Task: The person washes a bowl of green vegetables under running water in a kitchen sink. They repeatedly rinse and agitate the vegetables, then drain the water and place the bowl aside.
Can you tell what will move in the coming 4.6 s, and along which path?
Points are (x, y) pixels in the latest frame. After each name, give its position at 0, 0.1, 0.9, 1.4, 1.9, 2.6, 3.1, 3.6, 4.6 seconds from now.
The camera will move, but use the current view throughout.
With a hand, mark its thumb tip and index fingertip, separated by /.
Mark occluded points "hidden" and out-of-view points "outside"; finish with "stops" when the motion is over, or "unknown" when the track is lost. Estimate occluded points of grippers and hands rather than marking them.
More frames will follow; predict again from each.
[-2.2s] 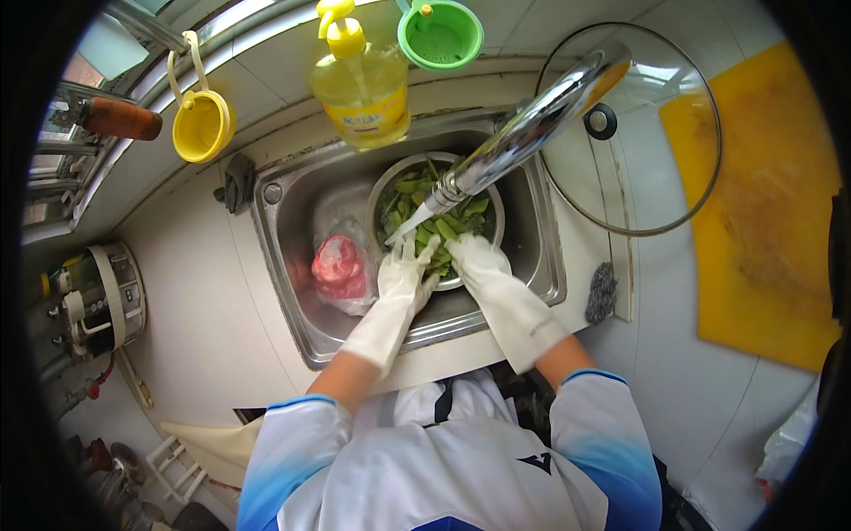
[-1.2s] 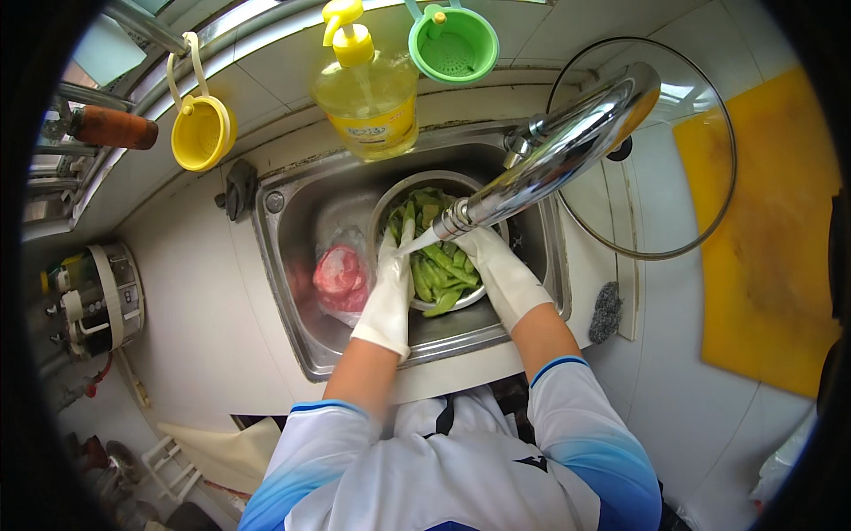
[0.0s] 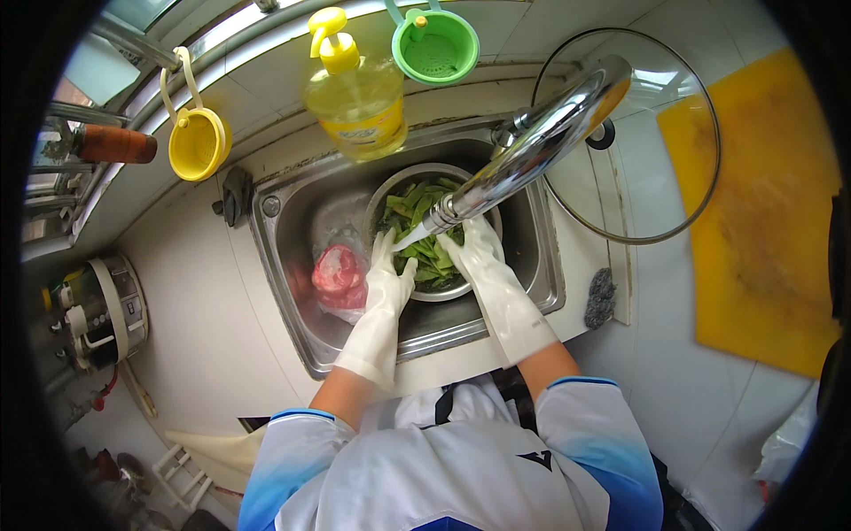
left hand: (410, 262)/(388, 229) (408, 257)/(388, 229) (427, 215)/(411, 196) (419, 219)/(425, 221) (396, 214)/(416, 210) (411, 227)/(394, 206) (420, 276)/(404, 241) (397, 235)/(384, 211) (416, 257)/(407, 226)
right hand: (434, 245)/(446, 204) (424, 248)/(427, 207) (438, 212)/(451, 194) (453, 227)/(459, 214) (462, 229)/(466, 219) (435, 235)/(444, 203) (458, 245)/(464, 219) (438, 213)/(443, 186) (453, 256)/(453, 217)

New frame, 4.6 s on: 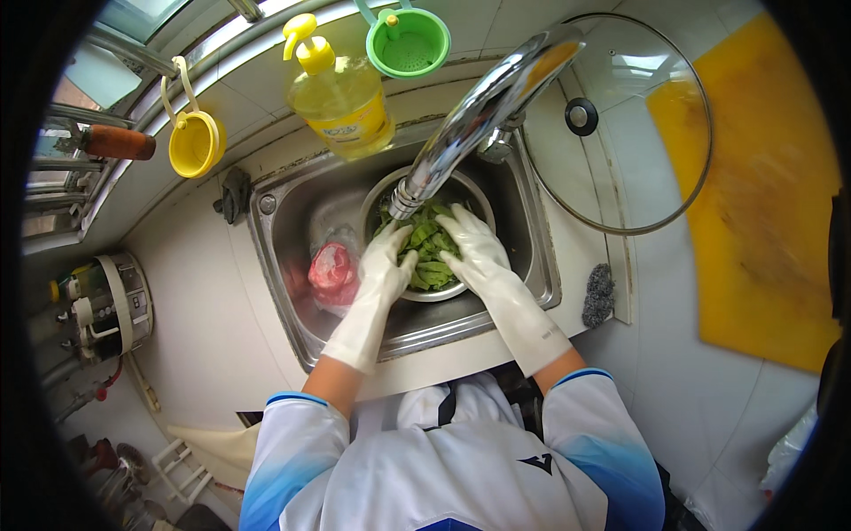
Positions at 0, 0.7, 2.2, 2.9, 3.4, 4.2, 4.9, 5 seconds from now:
stainless steel bowl: (428, 234) (427, 233) (471, 307) (467, 305) (472, 313) (471, 310) stops
green bean pods: (427, 243) (426, 241) (470, 308) (466, 304) (472, 314) (471, 309) stops
left hand: (412, 253)/(404, 222) (374, 211)/(365, 201) (405, 280)/(390, 262) (396, 234)/(403, 217) (425, 295)/(451, 273) (427, 286)/(440, 263) (341, 189)/(384, 185) (347, 176)/(399, 176)
right hand: (450, 252)/(450, 213) (485, 244)/(493, 237) (538, 320)/(541, 306) (534, 319)/(536, 304) (536, 319)/(538, 310) (532, 319)/(536, 302) stops

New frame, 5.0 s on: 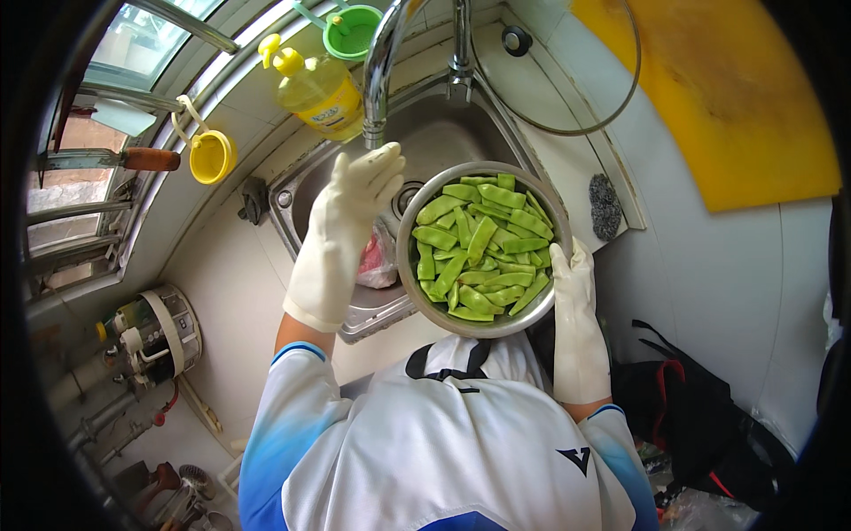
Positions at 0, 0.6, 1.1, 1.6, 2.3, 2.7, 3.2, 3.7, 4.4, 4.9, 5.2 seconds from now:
stainless steel bowl: (484, 250) (483, 251) (486, 251) (486, 250) (487, 248) (489, 249) (490, 246) (491, 240) (492, 226) stops
green bean pods: (483, 248) (481, 249) (485, 253) (489, 260) (491, 258) (493, 259) (493, 252) (496, 244) (499, 227) stops
left hand: (340, 155)/(381, 140) (382, 157)/(405, 166) (482, 194)/(494, 165) (496, 245)/(517, 205) (496, 240)/(511, 188) (493, 235)/(508, 187) (485, 224)/(492, 182) (479, 210)/(483, 176) (477, 200)/(477, 171) stops
right hand: (551, 246)/(552, 230) (550, 246)/(552, 234) (551, 244)/(553, 241) (549, 242)/(550, 238) (552, 241)/(548, 231) (551, 240)/(549, 227) (545, 231)/(552, 218) (529, 209)/(541, 191) (501, 177)/(511, 164) (487, 163)/(494, 153) (499, 170)/(507, 159)

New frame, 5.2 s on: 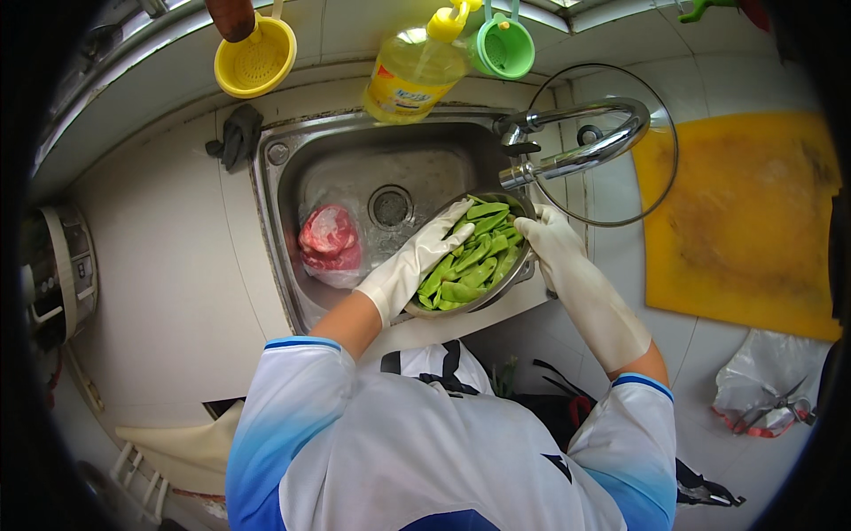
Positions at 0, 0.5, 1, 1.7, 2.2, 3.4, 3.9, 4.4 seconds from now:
stainless steel bowl: (468, 255) (471, 270) (470, 266) (412, 194) (426, 199) stops
green bean pods: (472, 255) (466, 265) (465, 260) (407, 193) (422, 195) stops
cabinet door with foil lining: hidden hidden hidden hidden hidden (359, 344) (283, 356) (283, 356)
left hand: (475, 230)/(476, 202) (470, 216)/(479, 196) (437, 281)/(436, 256) (383, 232)/(377, 219) (478, 262)/(504, 246) (371, 361)/(369, 357) (363, 370)/(360, 357) (331, 300)/(329, 293)
right hand: (516, 220)/(517, 211) (527, 292)/(533, 273) (527, 291)/(527, 266) (495, 285)/(495, 270) (560, 316)/(545, 291) (446, 370)/(439, 362) (362, 379)/(357, 378) (362, 286)/(367, 285)

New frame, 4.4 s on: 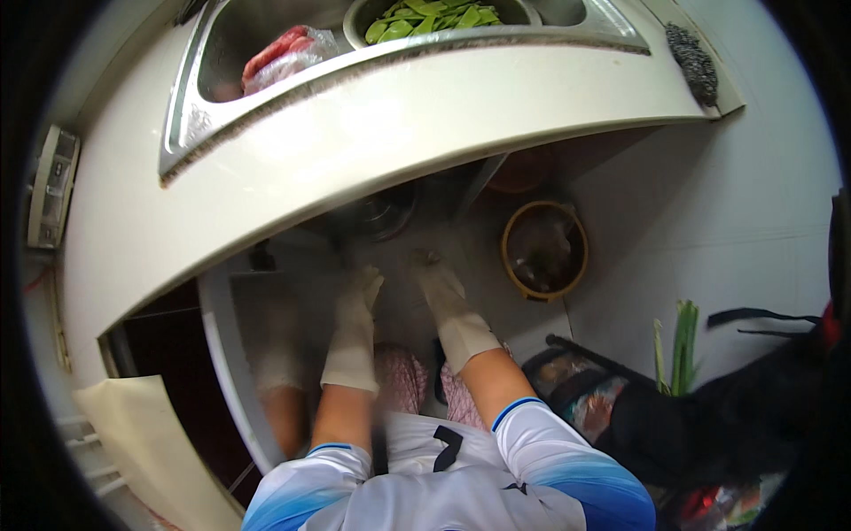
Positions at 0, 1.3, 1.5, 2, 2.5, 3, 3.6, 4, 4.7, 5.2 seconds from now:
round steel lid: (376, 212) (393, 271) (396, 243) (403, 223) (408, 256) (399, 299) (405, 309) (409, 327) (406, 285) (398, 202)
white bowl with a printed motif: hidden hidden hidden hidden (371, 198) (371, 198) (379, 192) (383, 187) (383, 165) (384, 157)
shallow gray-rimmed dish: hidden (371, 198) (371, 198) (373, 172) hidden hidden hidden hidden hidden hidden
left hand: (368, 273)/(368, 267) (379, 302)/(385, 287) (376, 288)/(378, 268) (346, 209)/(350, 199) (368, 246)/(373, 235) (388, 290)/(395, 279) (389, 299)/(396, 289) (389, 313)/(396, 305) (388, 273)/(396, 266) (358, 197)/(363, 190)
right hand: (416, 253)/(430, 262) (449, 243)/(456, 232) (444, 226)/(450, 216) (453, 222)/(451, 212) (456, 248)/(451, 235) (447, 284)/(459, 269) (424, 189)/(439, 177) (420, 172)/(433, 162) (436, 163)/(442, 157) (428, 166)/(432, 168)

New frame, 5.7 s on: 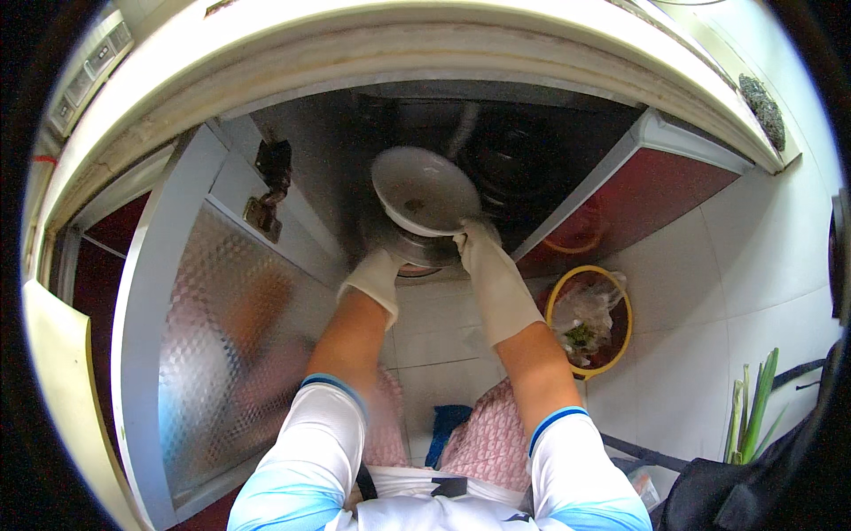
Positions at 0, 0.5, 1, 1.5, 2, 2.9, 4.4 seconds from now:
green bean pods: hidden hidden (540, 26) (540, 26) (540, 26) (540, 26) (504, 21)
cabinet door with foil lining: (219, 332) (219, 332) (219, 332) (219, 332) outside hidden hidden
white bowl with a printed motif: (424, 192) (417, 198) (434, 249) (601, 400) hidden outside (160, 36)
left hand: (384, 208)/(390, 205) (373, 260)/(376, 258) (382, 311)/(374, 299) unknown
right hand: (462, 215)/(462, 222) (452, 220)/(452, 224) (473, 263)/(489, 253) (620, 449)/(636, 421) (798, 200)/(736, 159) outside (528, 17)/(524, 19)

